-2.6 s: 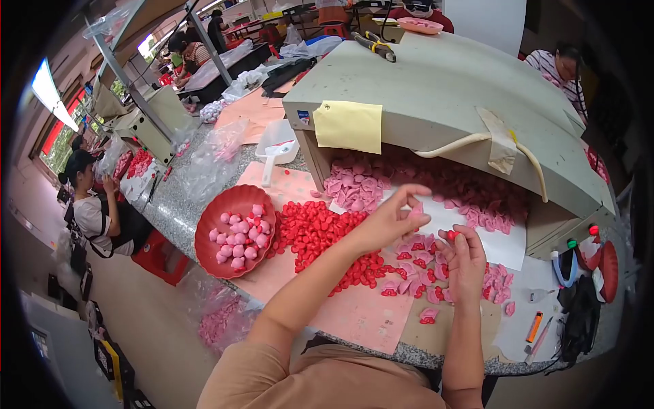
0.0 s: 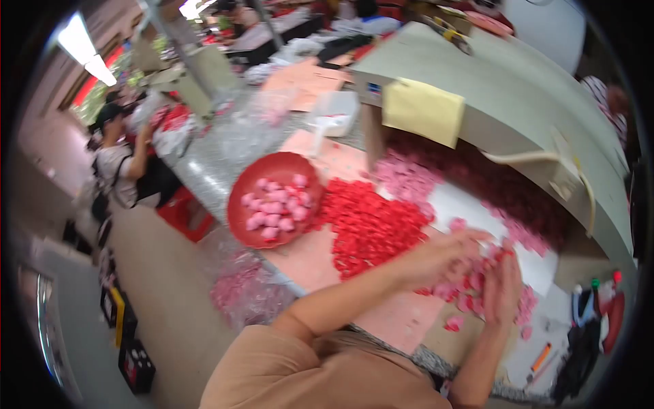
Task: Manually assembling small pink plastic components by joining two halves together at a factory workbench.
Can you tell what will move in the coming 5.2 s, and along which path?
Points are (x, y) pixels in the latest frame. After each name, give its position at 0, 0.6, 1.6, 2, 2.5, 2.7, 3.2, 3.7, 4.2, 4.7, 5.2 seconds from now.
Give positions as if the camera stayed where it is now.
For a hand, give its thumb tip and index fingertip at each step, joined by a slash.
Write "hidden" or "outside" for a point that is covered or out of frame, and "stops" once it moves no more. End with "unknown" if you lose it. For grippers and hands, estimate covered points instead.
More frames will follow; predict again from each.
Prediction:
pink plastic shell half: hidden (442, 246) (454, 261) (453, 285) (450, 283) (452, 277) (453, 275) (454, 276) (439, 251) (431, 246) (471, 298)
red plastic bow piece: (500, 256) (457, 262) (456, 271) (456, 293) (453, 289) (454, 285) (455, 282) (457, 284) (436, 246) (431, 237) (475, 303)
left hand: (474, 253)/(487, 245) (443, 236)/(449, 227) (451, 262)/(443, 259) (449, 284)/(442, 280) (447, 281)/(442, 278) (450, 274)/(443, 278) (447, 272)/(438, 279) (448, 267)/(438, 285) (436, 240)/(423, 266) (433, 242)/(414, 261) (439, 253)/(423, 270)
right hand: (504, 256)/(500, 240) (456, 266)/(457, 247) (447, 272)/(447, 262) (440, 298)/(445, 286) (437, 296)/(445, 288) (439, 288)/(448, 281) (442, 288)/(446, 285) (445, 285)/(448, 285) (481, 265)/(455, 277) (480, 265)/(463, 275) (463, 306)/(470, 296)

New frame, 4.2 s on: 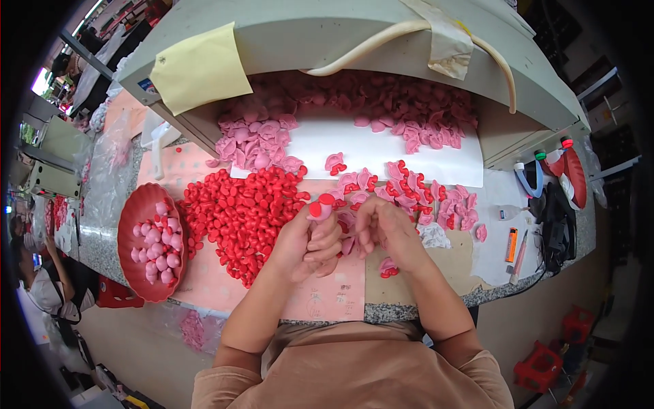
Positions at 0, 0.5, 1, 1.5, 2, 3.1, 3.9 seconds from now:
pink plastic shell half: (323, 212) (310, 210) (392, 241) (417, 250) (437, 257) stops
red plastic bow piece: (320, 204) (309, 198) (401, 241) (446, 254) stops
pink plastic shell half: hidden hidden hidden hidden (326, 94) hidden (308, 200)
left hand: (315, 199)/(314, 236) (313, 202)/(301, 236) (323, 215)/(319, 238) (345, 127)/(346, 109) (323, 98)/(327, 85) (336, 207)/(348, 217) (294, 188)/(313, 187)
right hand: (381, 204)/(360, 227) (382, 203)/(368, 221) (388, 252)/(391, 237) (445, 263)/(450, 250) (368, 249)/(366, 239) (343, 226)/(345, 202) (349, 211)/(336, 194)

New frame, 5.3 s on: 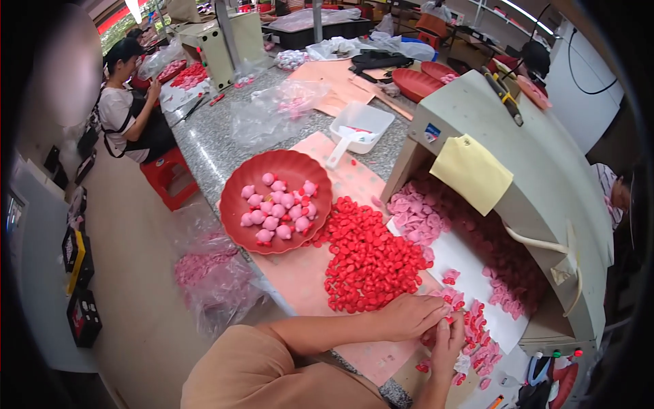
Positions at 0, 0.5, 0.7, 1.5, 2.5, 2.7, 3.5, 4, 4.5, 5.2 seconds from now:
pink plastic shell half: hidden hidden hidden hidden hidden (430, 315) (413, 272) (426, 309) (427, 312) (481, 307)
red plastic bow piece: (450, 320) (451, 333) (451, 339) hidden (436, 336) (437, 327) (431, 266) (436, 317) (432, 321) hidden
left hand: (439, 319)/(438, 312) (449, 329)/(444, 324) (441, 338)/(447, 327) (438, 324)/(432, 323) (433, 332)/(424, 330) (436, 320)/(427, 322) (425, 275)/(409, 289) (436, 310)/(422, 313) (436, 309)/(424, 315) (464, 278)/(450, 276)
right hand: (445, 319)/(441, 318) (445, 335)/(434, 326) (442, 337)/(436, 327) (436, 333)/(420, 326) (432, 337)/(419, 333) (436, 325)/(421, 319) (464, 313)/(436, 323) (435, 320)/(425, 318) (429, 323)/(428, 312) (485, 324)/(471, 319)

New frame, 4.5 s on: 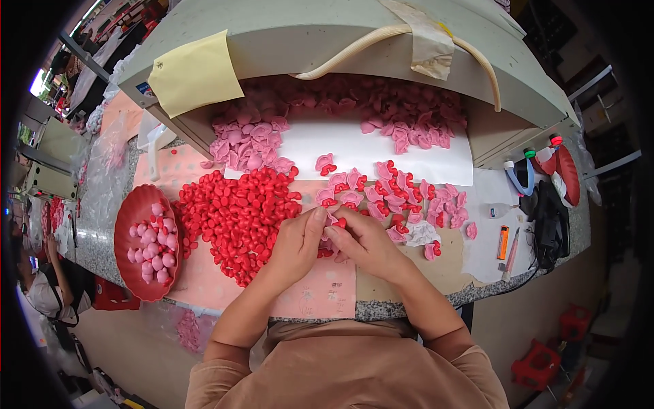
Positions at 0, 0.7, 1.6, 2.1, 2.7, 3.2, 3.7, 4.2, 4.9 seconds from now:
pink plastic shell half: (332, 217) (385, 166) (364, 155) stops
red plastic bow piece: (340, 223) hidden (364, 163) stops
pink plastic shell half: hidden hidden (333, 89) (251, 176) (314, 211) (322, 192) (322, 199) (326, 202) (333, 223)
red plastic bow piece: hidden hidden hidden hidden (335, 189) (339, 194) (334, 197) (334, 200) (344, 226)
left hand: (322, 214)/(324, 226) (332, 157)/(320, 166) (328, 95)/(332, 93) (230, 176)/(245, 169) (313, 189)/(323, 186) (311, 195)/(319, 180) (321, 203)/(320, 180) (320, 202)/(315, 204) (326, 222)/(322, 224)
right hand: (330, 232)/(324, 219) (393, 187)/(377, 191) (381, 187)/(374, 189) (305, 219)/(297, 209) (339, 202)/(335, 182) (343, 205)/(336, 186) (336, 209)/(331, 191) (333, 213)/(327, 197) (335, 237)/(339, 228)

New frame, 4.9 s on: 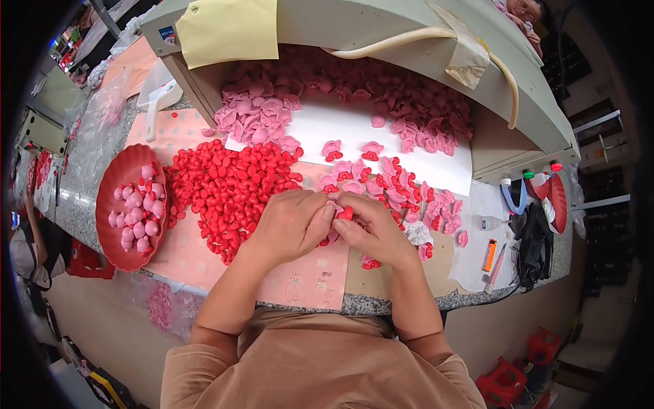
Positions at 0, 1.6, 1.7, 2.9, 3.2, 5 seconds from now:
pink plastic shell half: (335, 209) (328, 198) (328, 195) hidden hidden hidden
red plastic bow piece: (345, 214) (336, 205) (332, 201) hidden hidden hidden
pink plastic shell half: hidden hidden hidden (249, 114) (270, 149) (313, 173)
left hand: (329, 207)/(324, 208) (322, 201)/(316, 200) (320, 193)/(312, 194) (239, 108)/(261, 91) (248, 146)/(266, 121) (304, 158)/(326, 158)
right hand: (335, 224)/(339, 216) (336, 210)/(334, 211) (347, 202)/(340, 203) (317, 208)/(317, 194) (302, 228)/(299, 210) (353, 179)/(343, 163)

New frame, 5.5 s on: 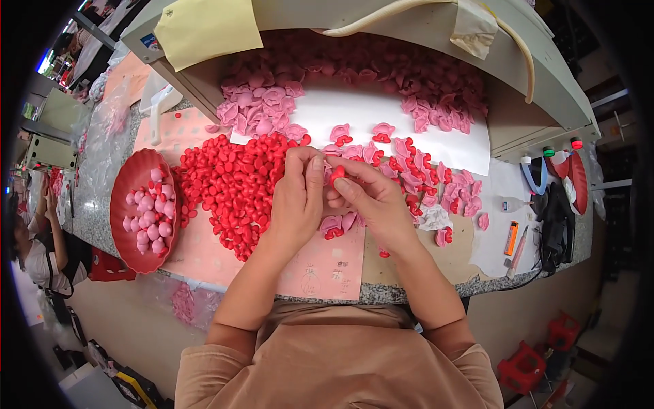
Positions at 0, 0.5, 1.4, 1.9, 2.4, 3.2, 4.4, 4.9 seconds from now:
pink plastic shell half: (327, 169) (334, 172) (321, 178) (332, 186) (332, 190) hidden hidden hidden
red plastic bow piece: (337, 175) (346, 169) (336, 188) (349, 189) (347, 191) hidden hidden hidden
pink plastic shell half: hidden hidden hidden hidden hidden hidden (295, 177) (326, 176)
red plastic bow piece: hidden hidden hidden hidden hidden hidden (334, 153) (362, 165)
left hand: (316, 160)/(316, 159) (330, 166)/(324, 170) (306, 170)/(316, 178) (330, 187)/(327, 194) (329, 189)/(323, 200) (348, 101)/(319, 97) (320, 176)/(316, 161) (347, 172)/(349, 165)
right hand: (342, 181)/(332, 162) (346, 176)/(339, 167) (327, 202)/(335, 186) (338, 202)/(324, 184) (339, 200)/(331, 196) (410, 152)/(409, 142) (338, 161)/(338, 158) (366, 173)/(355, 153)

